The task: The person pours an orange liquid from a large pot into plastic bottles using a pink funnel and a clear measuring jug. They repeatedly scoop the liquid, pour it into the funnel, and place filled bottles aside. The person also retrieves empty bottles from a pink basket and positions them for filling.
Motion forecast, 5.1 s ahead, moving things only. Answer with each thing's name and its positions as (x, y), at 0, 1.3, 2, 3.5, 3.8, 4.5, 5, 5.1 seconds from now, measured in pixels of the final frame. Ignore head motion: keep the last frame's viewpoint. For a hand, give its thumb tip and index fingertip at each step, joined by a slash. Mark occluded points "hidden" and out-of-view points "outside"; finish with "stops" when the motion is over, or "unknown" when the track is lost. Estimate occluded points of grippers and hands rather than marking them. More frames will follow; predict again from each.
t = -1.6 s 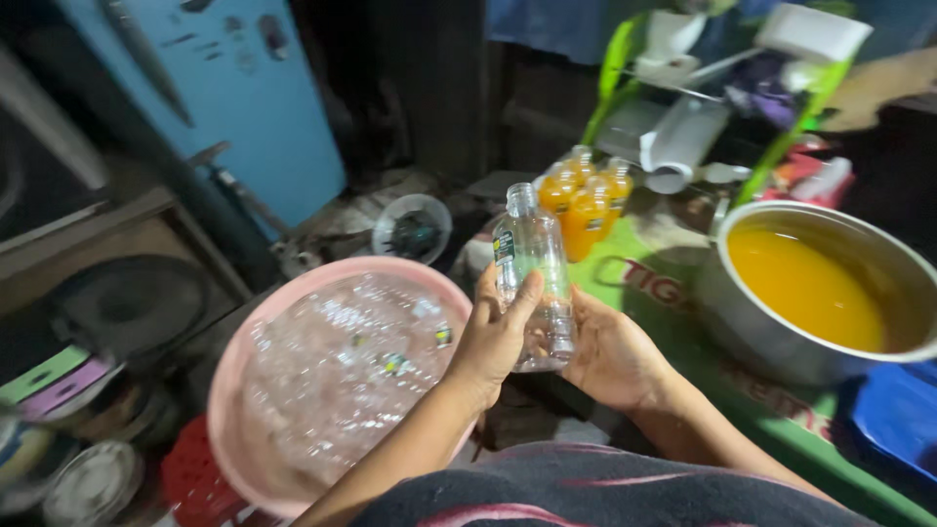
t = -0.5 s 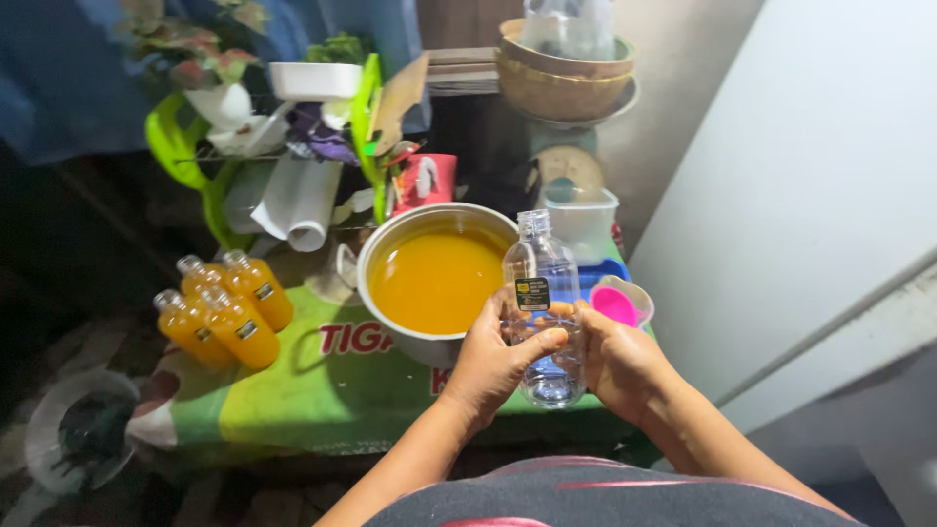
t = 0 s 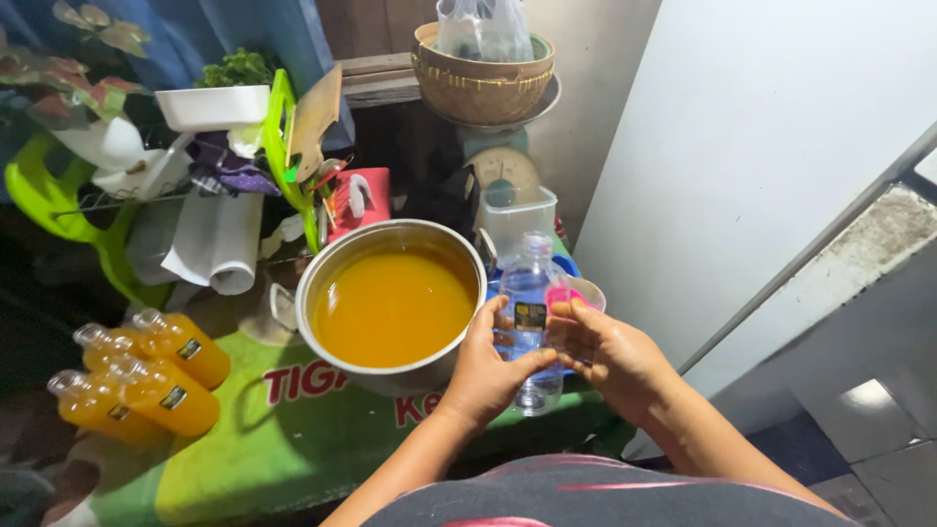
clear plastic bottle with black label: (533, 325) (528, 305) stops
clear plastic bottle with black label: (561, 325) (538, 257) stops
pink funnel: (565, 300) (565, 300) (565, 300) (581, 311) stops
left hand: (550, 357)/(506, 298) (496, 272)/(475, 244) (524, 268)/(504, 242) (519, 275)/(507, 256) (521, 278)/(509, 262) (528, 288)/(520, 275) stops
right hand: (581, 305)/(555, 311) (537, 270)/(537, 247) (562, 255)/(557, 230) (601, 291)/(595, 286) (605, 292)/(601, 289) (605, 287)/(601, 284) (594, 306)/(602, 302) (599, 299)/(603, 296)

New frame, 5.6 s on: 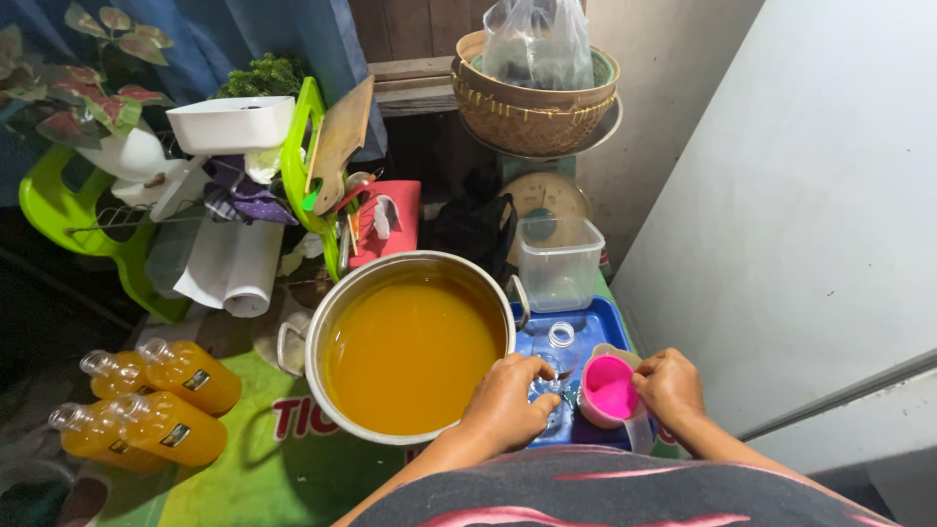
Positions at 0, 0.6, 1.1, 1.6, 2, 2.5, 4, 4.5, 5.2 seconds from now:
pink funnel: (611, 386) (621, 354) (608, 294) (582, 309) (582, 305) (572, 307) stops
clear measuring jug: (611, 397) (611, 397) (611, 397) (611, 397) (611, 397) (611, 397) (693, 320) (662, 314) (672, 315)
left hand: (556, 402)/(550, 379) (565, 399)/(560, 375) (560, 366)/(552, 339) (576, 351)/(554, 304) (582, 344)/(559, 319) (576, 349)/(548, 309) (536, 307)/(521, 305) (536, 302)/(523, 301) (543, 304)/(539, 300)
right hand: (634, 375)/(638, 371) (655, 354)/(657, 357) (644, 307)/(643, 316) (611, 321)/(614, 331) (609, 316)/(614, 327) (621, 302)/(617, 323) (700, 252)/(692, 250) (682, 254)/(669, 250) (665, 260)/(655, 249)

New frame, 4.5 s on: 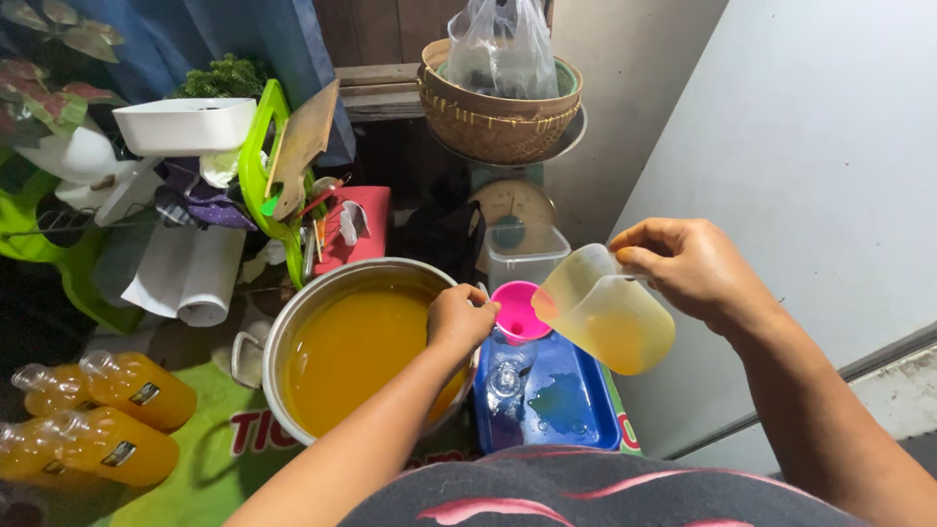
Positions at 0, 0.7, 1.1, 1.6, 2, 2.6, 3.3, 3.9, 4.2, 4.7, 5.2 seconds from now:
clear measuring jug: (606, 310) (616, 312) (617, 313) (618, 313) (616, 312) (611, 312) (605, 308) (583, 298) (579, 290) (494, 222) (406, 279)
left hand: (497, 306)/(484, 305) (504, 307)/(500, 304) (505, 308)/(502, 305) (505, 306)/(502, 302) (506, 306)/(503, 304) (506, 304)/(499, 302) (506, 302)/(499, 302) (505, 303)/(499, 302) (500, 301)/(494, 298) (506, 252)/(510, 256) (398, 306)/(406, 314)
right hand: (626, 254)/(616, 251) (611, 260)/(603, 251) (607, 259)/(602, 252) (603, 259)/(599, 252) (600, 258)/(594, 253) (596, 260)/(586, 253) (583, 263)/(573, 256) (560, 266)/(548, 260) (568, 260)/(554, 250) (552, 228)/(546, 201) (430, 330)/(432, 314)

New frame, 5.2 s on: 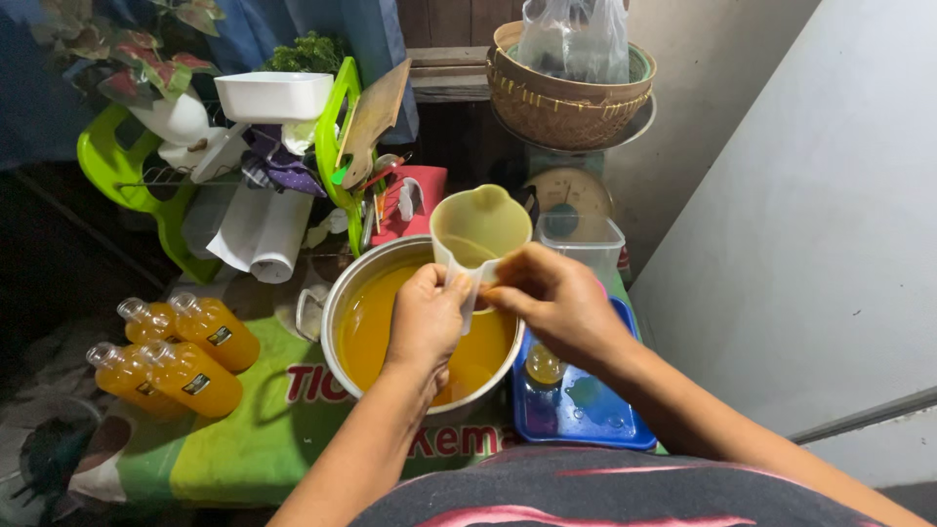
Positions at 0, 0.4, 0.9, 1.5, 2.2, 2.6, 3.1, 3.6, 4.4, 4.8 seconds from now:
clear measuring jug: (480, 243) (414, 279) (400, 299) (408, 316) (450, 343) (469, 314) (503, 271) (525, 256) (536, 254) (536, 254)
left hand: (468, 269)/(474, 278) (392, 278)/(394, 293) (414, 306)/(411, 301) (417, 338)/(427, 338) (436, 321)/(432, 332) (448, 283)/(442, 301) (495, 237)/(477, 252) (538, 221)/(514, 224) (555, 221)/(535, 220) (557, 222)/(538, 219)
right hand: (499, 295)/(501, 280) (609, 299)/(617, 306) (617, 305)/(614, 306) (618, 307)/(615, 308) (625, 309)/(620, 310) (625, 312)/(619, 309) (625, 308)/(621, 305) stops

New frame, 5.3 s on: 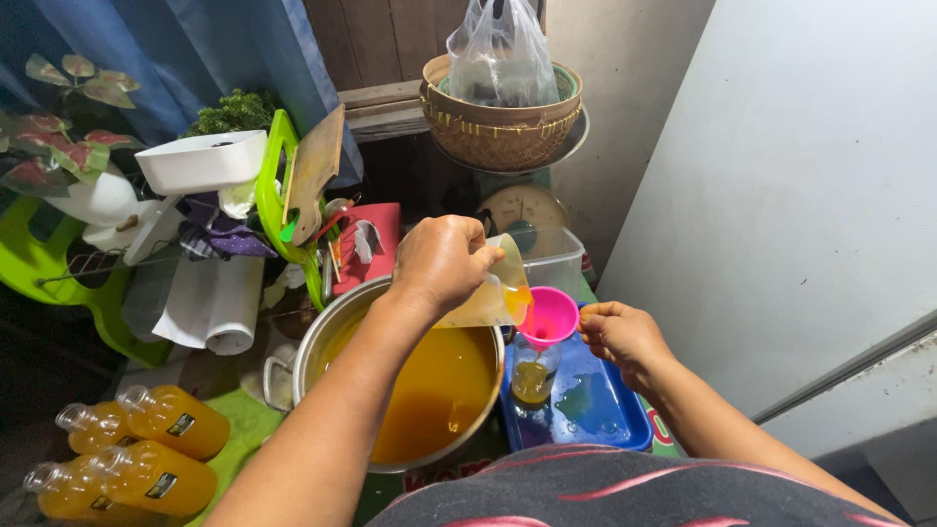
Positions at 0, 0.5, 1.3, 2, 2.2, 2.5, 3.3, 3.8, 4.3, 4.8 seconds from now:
left hand: (500, 254)/(482, 254) (502, 255)/(485, 253) (505, 255)/(488, 255) (508, 257)/(486, 258) (509, 258)/(486, 260) (510, 261)/(486, 260) (519, 265)/(495, 263) stops

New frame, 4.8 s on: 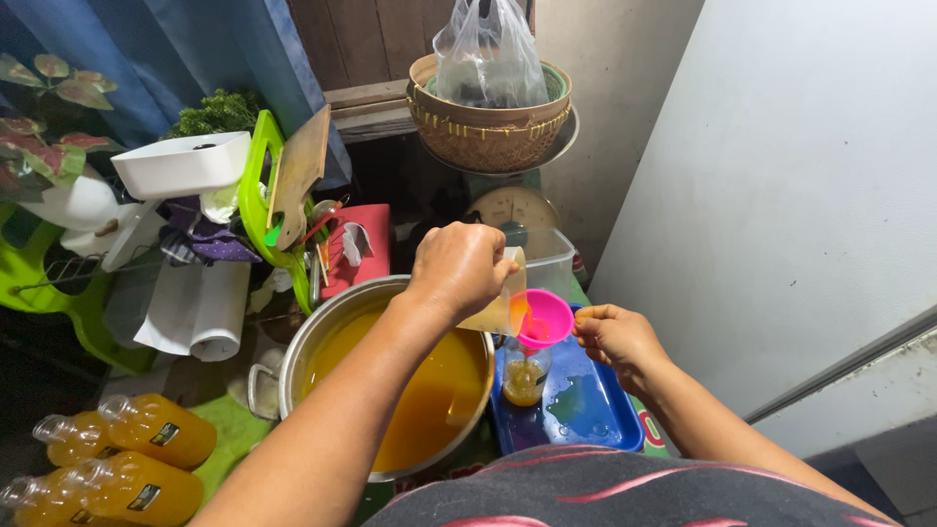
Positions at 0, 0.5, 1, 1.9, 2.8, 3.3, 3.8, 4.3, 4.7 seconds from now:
clear measuring jug: (489, 299) (488, 299) (490, 300) (488, 300) (477, 293) (471, 278) (473, 269) (460, 298) (386, 338)
left hand: (514, 268)/(493, 267) (514, 269)/(494, 270) (517, 270)/(496, 269) (519, 270)/(499, 274) (521, 271)/(505, 277) (532, 287)/(517, 284) (527, 288)/(526, 294) (448, 271)/(431, 282) (360, 314)/(350, 333)
right hand: (579, 322)/(575, 320) (578, 323)/(576, 321) (579, 324)/(576, 323) (580, 325)/(576, 323) (577, 325)/(574, 324) (577, 326)/(573, 324) (576, 325)/(573, 324) (582, 329)/(577, 329) (559, 343)/(553, 340)

